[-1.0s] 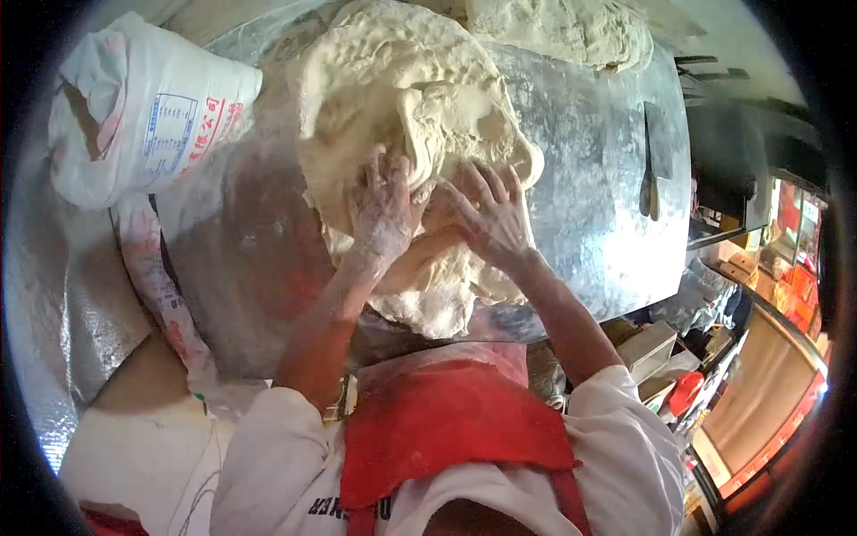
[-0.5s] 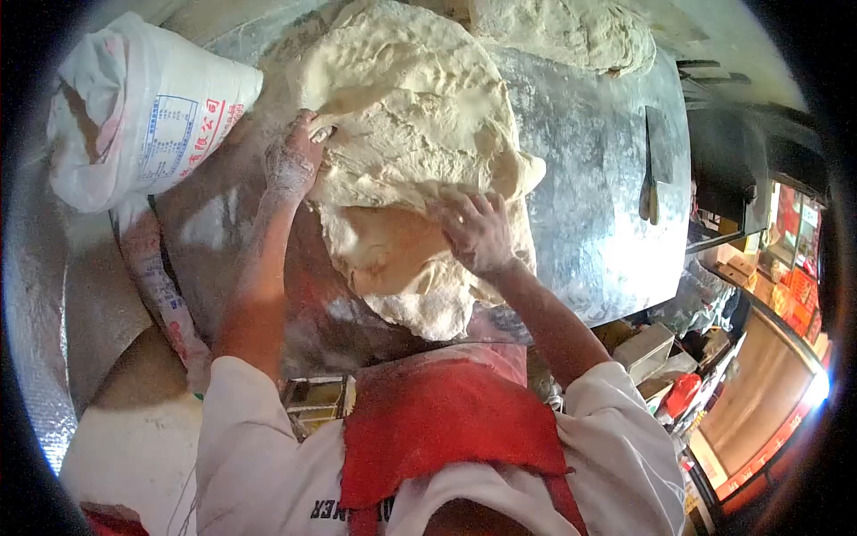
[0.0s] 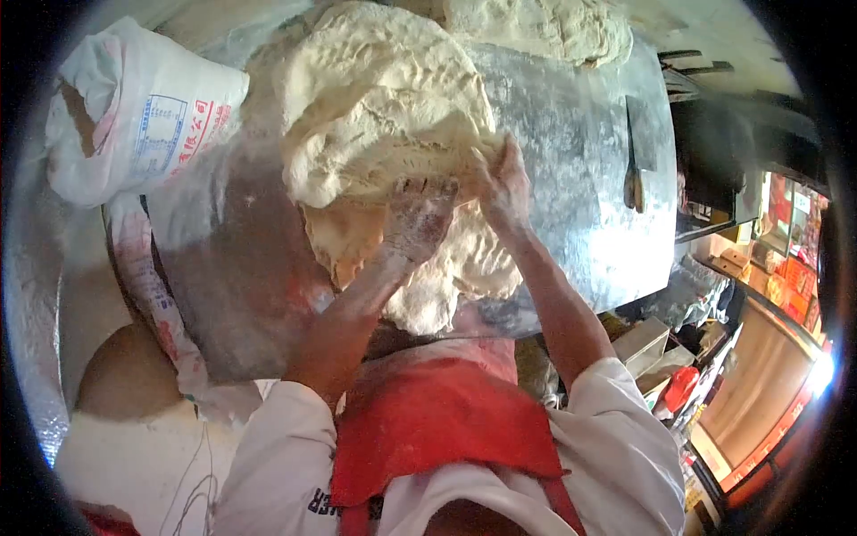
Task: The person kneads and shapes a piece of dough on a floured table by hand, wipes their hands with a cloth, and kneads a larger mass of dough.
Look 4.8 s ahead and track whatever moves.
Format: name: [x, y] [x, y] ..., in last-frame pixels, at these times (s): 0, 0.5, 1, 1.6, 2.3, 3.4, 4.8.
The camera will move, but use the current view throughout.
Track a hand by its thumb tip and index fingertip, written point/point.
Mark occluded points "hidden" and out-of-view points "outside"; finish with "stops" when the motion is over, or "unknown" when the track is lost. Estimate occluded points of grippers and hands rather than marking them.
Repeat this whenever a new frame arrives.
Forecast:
left hand: [443, 220]/[450, 184] [405, 239]/[407, 203] [375, 275]/[378, 240] [391, 180]/[383, 126] [397, 281]/[389, 238] [424, 162]/[416, 105] [411, 78]/[403, 48]
right hand: [473, 152]/[505, 134] [438, 134]/[468, 91] [363, 128]/[382, 72] [418, 257]/[414, 215] [414, 301]/[404, 261] [449, 156]/[473, 94] [371, 76]/[371, 48]

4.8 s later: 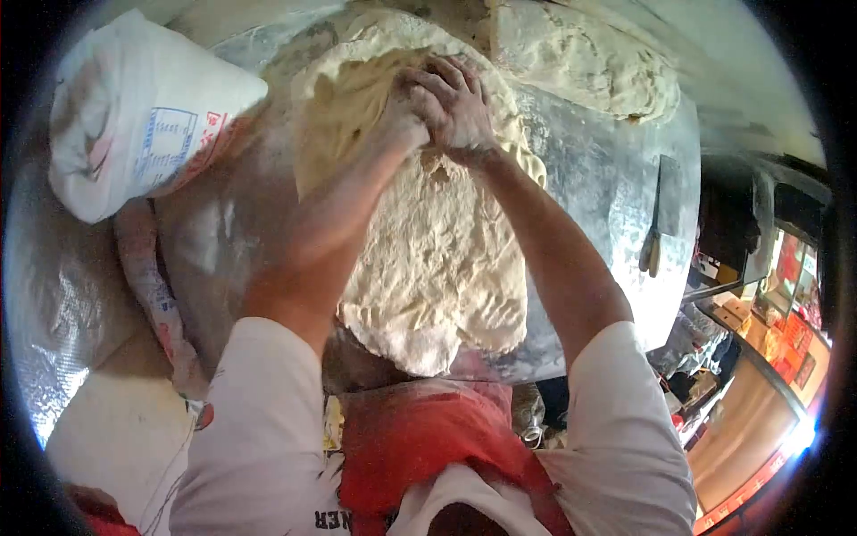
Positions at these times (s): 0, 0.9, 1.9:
large mass of pale dough: [423, 190] [412, 210] [420, 195]
left hand: [443, 111]/[439, 77] [354, 252]/[336, 214] [505, 232]/[512, 191]
right hand: [400, 112]/[405, 78] [318, 277]/[308, 235] [484, 212]/[502, 172]

